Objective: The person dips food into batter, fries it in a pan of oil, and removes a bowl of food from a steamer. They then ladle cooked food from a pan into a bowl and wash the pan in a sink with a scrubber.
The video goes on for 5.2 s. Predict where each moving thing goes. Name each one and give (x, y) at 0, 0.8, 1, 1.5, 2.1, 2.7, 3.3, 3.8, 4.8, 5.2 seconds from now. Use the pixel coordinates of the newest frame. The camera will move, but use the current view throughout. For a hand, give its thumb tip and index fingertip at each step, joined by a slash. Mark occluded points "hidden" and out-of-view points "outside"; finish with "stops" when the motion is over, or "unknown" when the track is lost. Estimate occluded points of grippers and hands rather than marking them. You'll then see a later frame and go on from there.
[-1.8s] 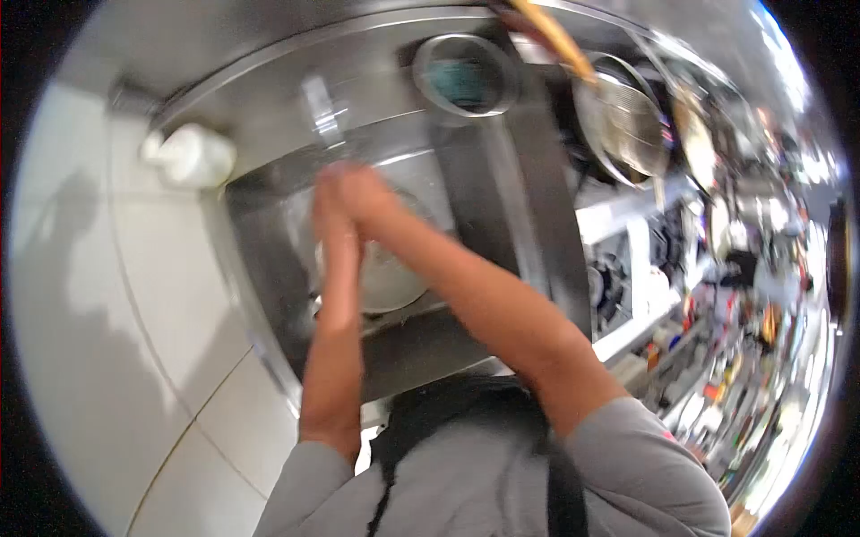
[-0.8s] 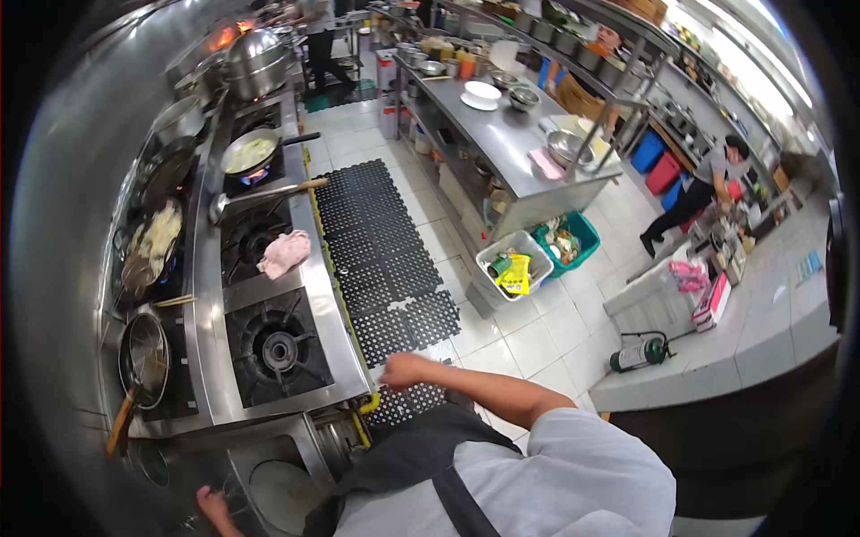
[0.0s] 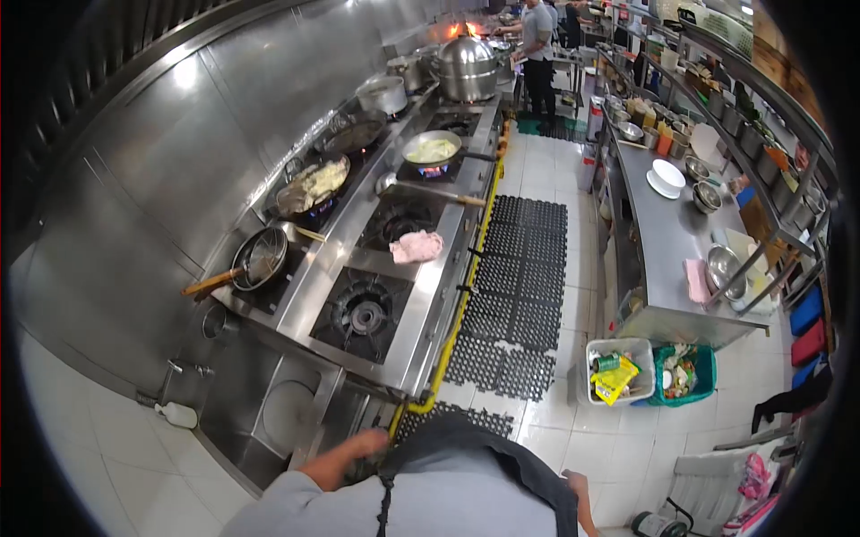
pink cloth: (417, 247) (411, 243) (412, 246) (356, 241) (402, 263) stops
single wooden chopstick: (269, 264) (269, 264) (269, 264) (269, 264) (269, 264) (267, 261) (317, 173) (319, 180) stops
wire mesh skimmer with metal handle: (292, 199) (292, 199) (292, 199) (292, 199) (292, 199) (292, 199) (292, 199) (292, 199) (297, 195) (305, 155)
left hand: (386, 445)/(387, 441) (433, 241)/(419, 230) (421, 245)/(417, 235) (361, 242)/(353, 241) (337, 254)/(321, 254) (266, 270)/(265, 275) (312, 180)/(311, 182) (260, 203)/(251, 211) (238, 164)/(234, 166) (274, 112)/(272, 113)
right hand: (566, 468)/(562, 469) (597, 348)/(596, 353) (587, 302)/(587, 308) (588, 284)/(589, 289) (540, 224)/(540, 228) (543, 229)/(544, 234) (559, 222)/(560, 227) (554, 241)/(556, 247) (550, 236)/(550, 238) (531, 226)/(532, 230)

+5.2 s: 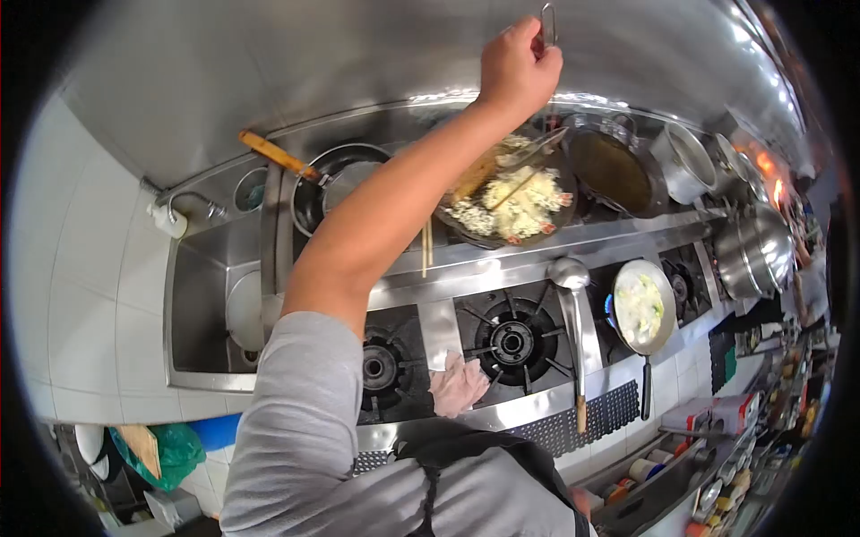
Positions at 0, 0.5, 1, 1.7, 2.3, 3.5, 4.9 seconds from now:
wire mesh skimmer with metal handle: (533, 146) (525, 170) (533, 174) (533, 174) (533, 174) hidden hidden
domed steel steamer lid: (765, 248) (765, 248) (765, 248) (765, 248) (765, 248) (765, 248) (784, 248)
left hand: (551, 52)/(545, 48) (563, 269)/(575, 260) (550, 358)/(547, 345) (559, 399)/(553, 399) (554, 418)/(552, 415) (731, 392)/(727, 392) (799, 230)/(793, 214)
right hand: (565, 487)/(562, 486) (535, 519)/(532, 515) (549, 523)/(545, 525) outside outside (744, 442)/(743, 438) (751, 385)/(749, 382)

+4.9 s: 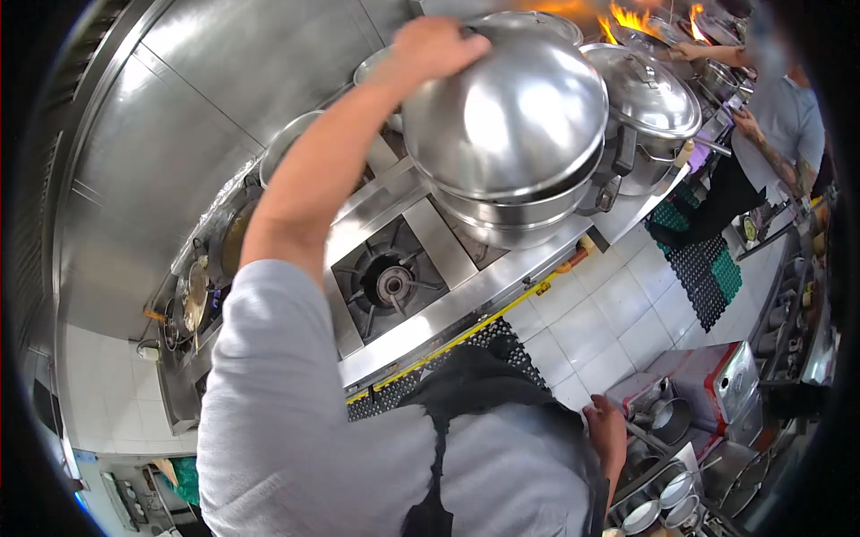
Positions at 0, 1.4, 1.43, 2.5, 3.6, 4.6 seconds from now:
domed steel steamer lid: (504, 110) (379, 273) (379, 271) (379, 229) hidden hidden
steel bowl of yellow food: hidden (457, 121) (457, 121) (464, 119) outside outside
left hand: (481, 42)/(451, 38) (357, 272)/(341, 260) (356, 273)/(340, 260) (439, 111)/(432, 110) outside outside
right hand: (587, 411)/(595, 399) (556, 166)/(563, 167) (541, 155)/(549, 158) (510, 142)/(517, 147) outside outside

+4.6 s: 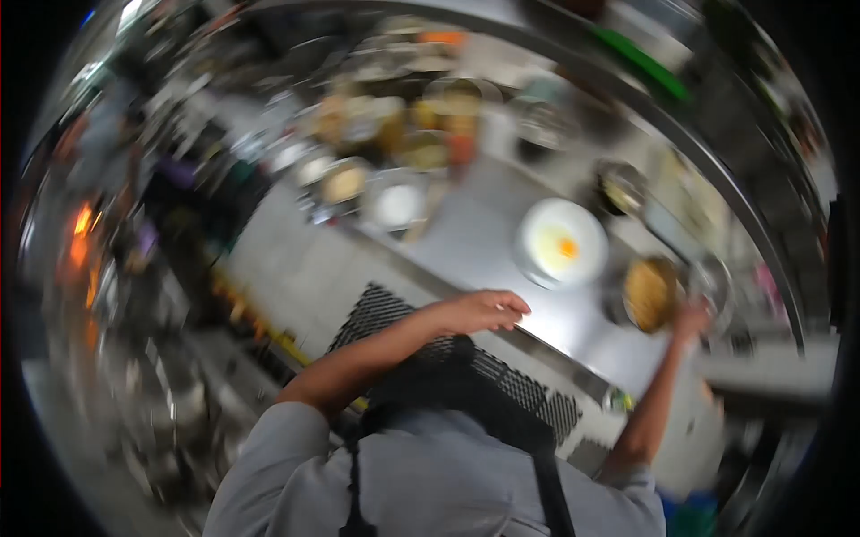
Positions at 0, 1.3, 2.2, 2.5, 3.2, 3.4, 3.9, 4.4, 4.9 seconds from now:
domed steel steamer lid: hidden (240, 477) (124, 444) (116, 405) (130, 392) (130, 394) (135, 402) stops
left hand: (516, 321)/(526, 314) (233, 492)/(228, 499) (89, 456)/(95, 467) (84, 408)/(88, 422) (96, 395)/(99, 410) (95, 391)/(99, 406) (135, 410)/(140, 414) (511, 402)/(513, 397) (456, 526)/(479, 527)
right hand: (688, 297)/(696, 295) (242, 380)/(241, 368) (303, 288)/(309, 285) (302, 278)/(305, 277) (306, 256)/(308, 254) (292, 257)/(293, 254) (302, 271)/(305, 272) (282, 326)/(286, 322) (326, 460)/(328, 456)

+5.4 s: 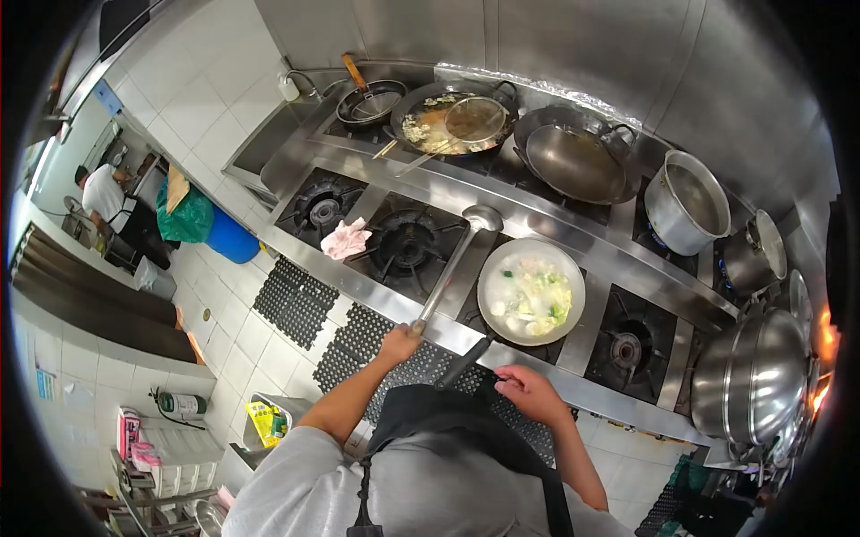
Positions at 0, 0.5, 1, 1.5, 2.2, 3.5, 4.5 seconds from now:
long steel ladle with wooden handle: (449, 268) (446, 272) (567, 358) (530, 357) (528, 355) (423, 415) outside
frying pan with black handle: (531, 291) (531, 291) (531, 291) (532, 292) (530, 291) (507, 309) outside
cooked mixed vegetables and meat: (533, 297) (533, 297) (533, 297) (533, 297) (530, 301) (512, 309) outside
left hand: (420, 336)/(408, 333) (393, 349)/(388, 346) (450, 361)/(449, 370) (479, 361)/(469, 374) (470, 348)/(460, 358) (401, 334)/(400, 327) (319, 515)/(328, 516)
right hand: (498, 387)/(498, 375) (423, 348)/(434, 336) (489, 392)/(499, 391) (499, 398)/(511, 394) (489, 406)/(508, 399) (337, 439)/(364, 445) outside/(274, 535)

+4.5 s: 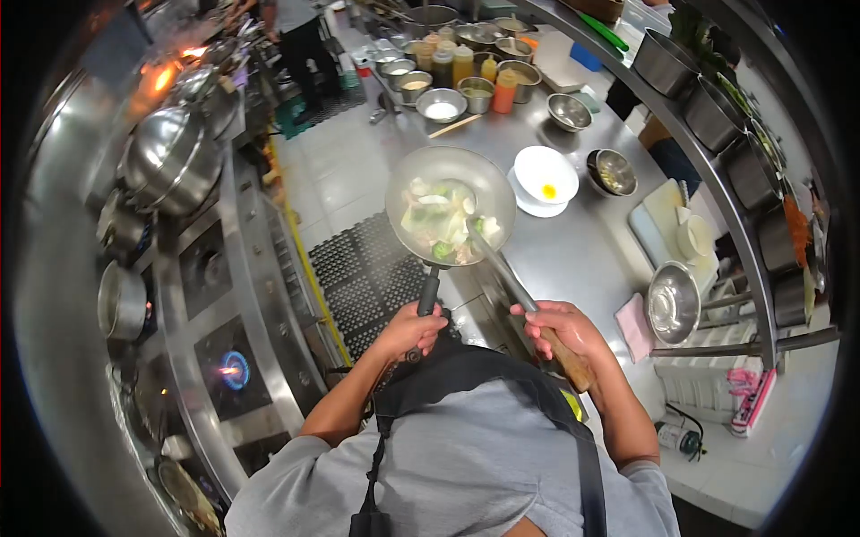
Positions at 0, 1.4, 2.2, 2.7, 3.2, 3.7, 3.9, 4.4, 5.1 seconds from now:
long steel ladle with wooden handle: (508, 279) (607, 194) (594, 222) (604, 219) (609, 216) (601, 216) (594, 221) (600, 214) (587, 234)
frying pan with black handle: (450, 205) (483, 133) (506, 137) (515, 127) (521, 127) (530, 126) (531, 125) (549, 130) (522, 110)
cooked mixed vegetables and meat: (445, 222) (482, 158) (505, 161) (518, 153) (518, 156) (524, 162) (537, 174) (542, 185) (542, 185)
left hand: (445, 323)/(432, 319) (468, 233)/(458, 228) (488, 235)/(479, 231) (496, 224)/(488, 221) (497, 221)/(488, 218) (498, 219)/(492, 216) (496, 215)/(490, 214) (484, 207)/(477, 201) (467, 188)/(459, 188)
right hand: (529, 316)/(516, 314) (628, 222)/(610, 223) (595, 265)/(594, 265) (606, 264)/(603, 258) (613, 260)/(613, 246) (606, 264)/(605, 252) (599, 269)/(598, 254) (604, 277)/(613, 254) (611, 295)/(615, 262)

